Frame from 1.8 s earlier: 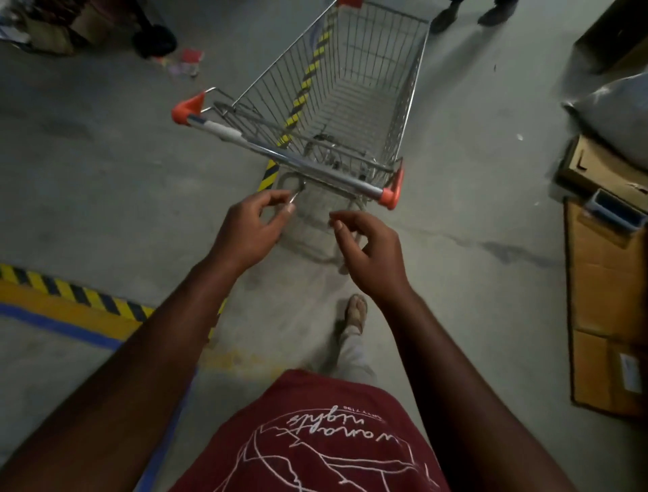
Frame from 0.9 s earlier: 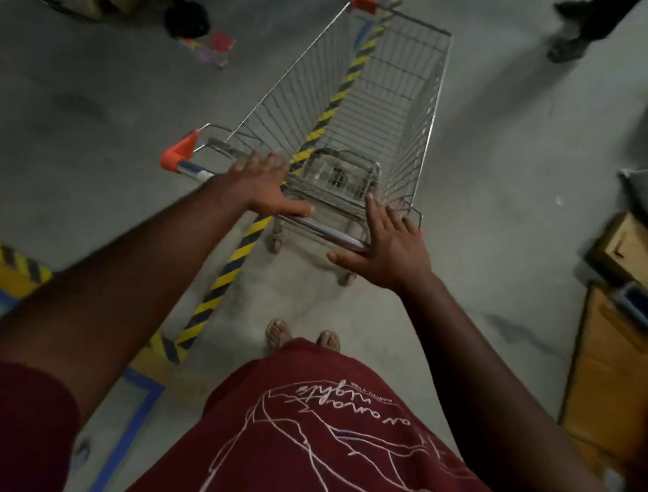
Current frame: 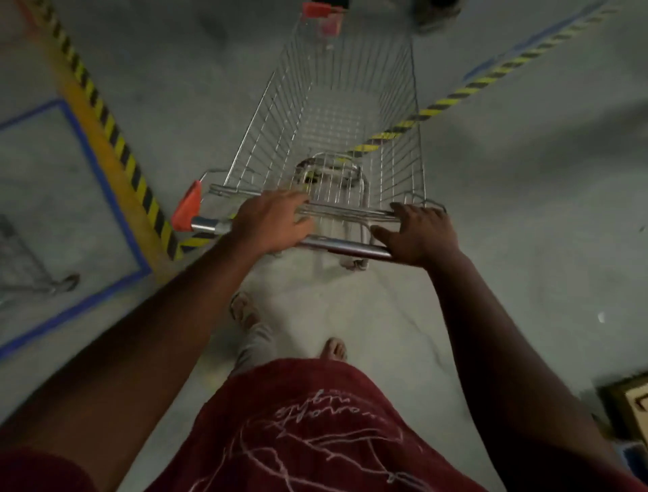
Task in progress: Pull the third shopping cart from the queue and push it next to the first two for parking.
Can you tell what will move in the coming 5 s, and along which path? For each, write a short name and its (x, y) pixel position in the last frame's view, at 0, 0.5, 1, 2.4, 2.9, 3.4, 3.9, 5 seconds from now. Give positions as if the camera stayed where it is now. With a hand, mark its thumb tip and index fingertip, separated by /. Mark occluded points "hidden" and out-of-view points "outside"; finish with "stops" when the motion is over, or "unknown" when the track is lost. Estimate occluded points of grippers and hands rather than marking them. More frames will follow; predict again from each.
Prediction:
wire shopping cart with orange handle ends: (334, 137) (245, 299) outside hidden hidden hidden hidden hidden
left hand: (312, 220)/(308, 199) (277, 381)/(263, 348) outside outside outside outside unknown
right hand: (373, 225)/(392, 206) (317, 337)/(317, 321) outside outside outside outside outside outside

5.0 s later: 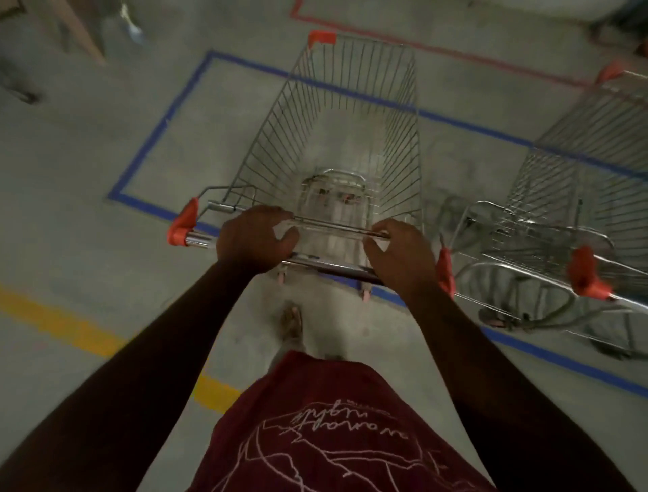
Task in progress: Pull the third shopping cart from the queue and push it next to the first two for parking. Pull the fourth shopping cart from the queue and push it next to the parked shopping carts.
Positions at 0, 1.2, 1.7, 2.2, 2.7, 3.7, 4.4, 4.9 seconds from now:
wire shopping cart with orange handle ends: (339, 157) (405, 112) (445, 119) (462, 117) (465, 119) (480, 124) (253, 212) (253, 212)
left hand: (296, 229)/(289, 214) (358, 178)/(357, 170) (378, 188)/(376, 179) (388, 186)/(383, 181) (402, 188)/(397, 185) (396, 194)/(400, 178) (66, 246)/(72, 232) outside
right hand: (365, 234)/(369, 227) (438, 221)/(447, 203) (460, 226)/(459, 216) (472, 227)/(464, 223) (484, 231)/(479, 227) (463, 215)/(457, 200) (81, 209)/(77, 196) outside

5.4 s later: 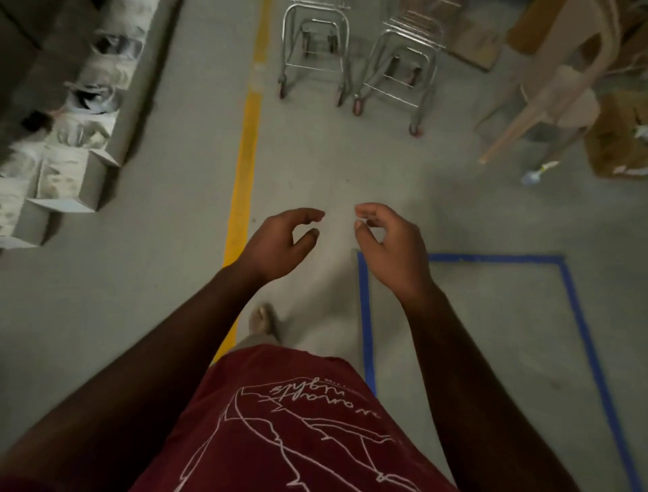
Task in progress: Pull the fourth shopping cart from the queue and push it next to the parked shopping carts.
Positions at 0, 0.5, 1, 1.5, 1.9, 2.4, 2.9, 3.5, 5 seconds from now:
wire shopping cart with two orange front corners: (410, 41) (410, 41) (410, 41) (410, 41) (410, 41) (445, 16) (438, 43) (432, 94) (453, 284)
left hand: (313, 231)/(319, 215) (291, 69)/(299, 63) outside outside outside outside outside outside (336, 130)/(359, 141)
right hand: (359, 221)/(357, 208) (317, 42)/(318, 40) outside outside outside outside outside outside/(373, 6) (331, 164)/(342, 182)

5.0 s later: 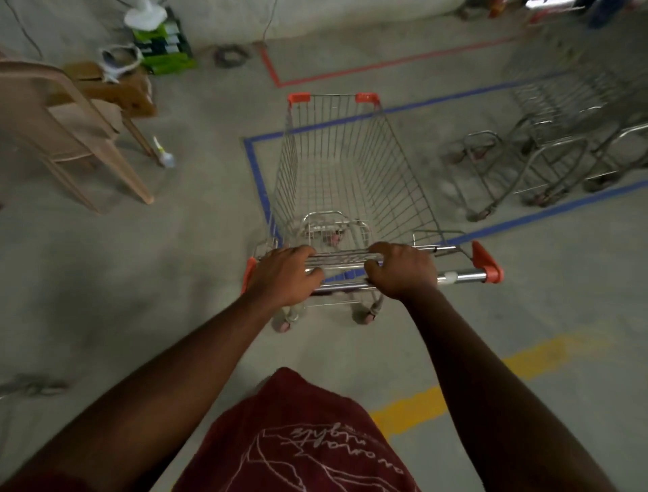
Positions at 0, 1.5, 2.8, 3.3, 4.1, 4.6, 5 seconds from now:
wire shopping cart with two orange front corners: (334, 195) (459, 63) (512, 45) (543, 50) (564, 48) (572, 43) (578, 38)
left hand: (322, 270)/(314, 251) (484, 80)/(468, 80) (537, 65)/(510, 76) (560, 84)/(537, 91) (568, 93)/(546, 97) (570, 85)/(550, 89) (569, 86)/(551, 90)
right hand: (368, 261)/(370, 253) (510, 73)/(500, 75) (558, 67)/(543, 68) (597, 78)/(582, 79) (607, 85)/(593, 86) stops

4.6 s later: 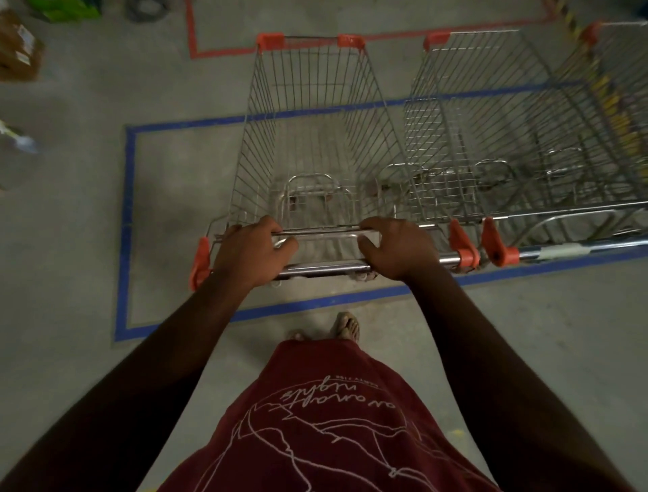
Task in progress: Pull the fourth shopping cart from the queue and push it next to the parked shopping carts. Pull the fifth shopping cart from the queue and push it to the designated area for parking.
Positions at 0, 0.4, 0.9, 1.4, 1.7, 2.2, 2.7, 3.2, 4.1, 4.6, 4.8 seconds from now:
wire shopping cart with two orange front corners: (314, 157) (312, 154) (310, 156) (311, 161) (314, 158) (278, 219) stops
left hand: (293, 233)/(280, 226) (297, 231)/(283, 225) (309, 238)/(297, 233) (313, 243)/(303, 239) (286, 247)/(283, 229) (31, 425)/(33, 408) outside outside outside outside outside
right hand: (357, 237)/(359, 224) (360, 232)/(362, 220) (369, 237)/(367, 221) (374, 244)/(373, 225) (345, 248)/(339, 228) (48, 395)/(39, 394) outside outside outside outside outside

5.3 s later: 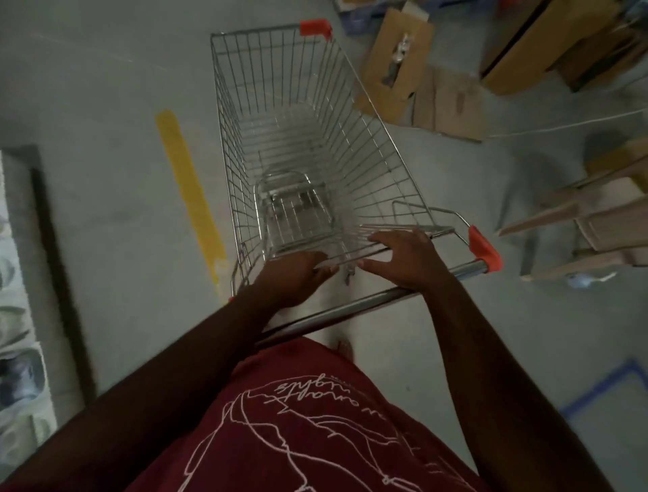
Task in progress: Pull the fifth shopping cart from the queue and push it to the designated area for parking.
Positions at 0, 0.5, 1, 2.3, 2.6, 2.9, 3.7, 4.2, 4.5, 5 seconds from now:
wire shopping cart with orange handle ends: (299, 162) (303, 172) (353, 246) outside outside outside outside outside outside outside
left hand: (336, 266)/(328, 266) (319, 280)/(305, 273) (320, 335)/(306, 317) outside outside outside outside outside outside outside
right hand: (356, 260)/(368, 239) (341, 269)/(360, 260) (346, 345)/(362, 336) outside outside outside outside outside outside outside

